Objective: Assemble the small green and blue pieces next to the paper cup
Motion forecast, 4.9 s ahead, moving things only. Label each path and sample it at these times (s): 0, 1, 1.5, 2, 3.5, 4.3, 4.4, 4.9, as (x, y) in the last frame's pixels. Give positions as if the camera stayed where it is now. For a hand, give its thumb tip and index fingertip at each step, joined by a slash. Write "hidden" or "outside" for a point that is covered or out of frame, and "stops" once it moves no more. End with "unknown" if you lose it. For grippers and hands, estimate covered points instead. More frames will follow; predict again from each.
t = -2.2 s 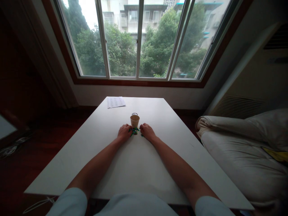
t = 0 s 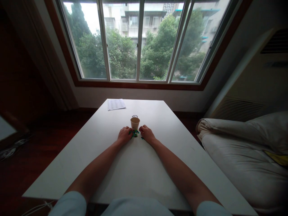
right hand: (142, 131)/(140, 131) (143, 130)/(140, 129) (144, 129)/(140, 126) (143, 129)/(141, 130) (138, 129)/(136, 121) (140, 128)/(139, 122) stops

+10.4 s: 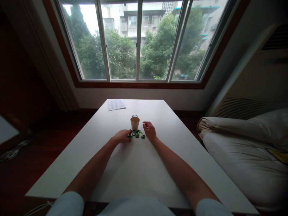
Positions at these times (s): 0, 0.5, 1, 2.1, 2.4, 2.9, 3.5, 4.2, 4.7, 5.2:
left hand: (131, 140)/(131, 136) (130, 139)/(131, 136) (132, 138)/(134, 137) (130, 131)/(126, 129) (130, 132)/(128, 132) (125, 131)/(123, 130) (131, 135)/(131, 130) (133, 140)/(133, 130) (134, 137)/(132, 131) (129, 136)/(128, 130)
right hand: (145, 125)/(143, 123) (144, 125)/(143, 123) (144, 125)/(143, 124) (144, 125)/(142, 124) (145, 127)/(145, 128) (144, 132)/(144, 132) (141, 135)/(140, 128) (139, 140)/(139, 129) (139, 136)/(138, 128) (142, 137)/(144, 132)

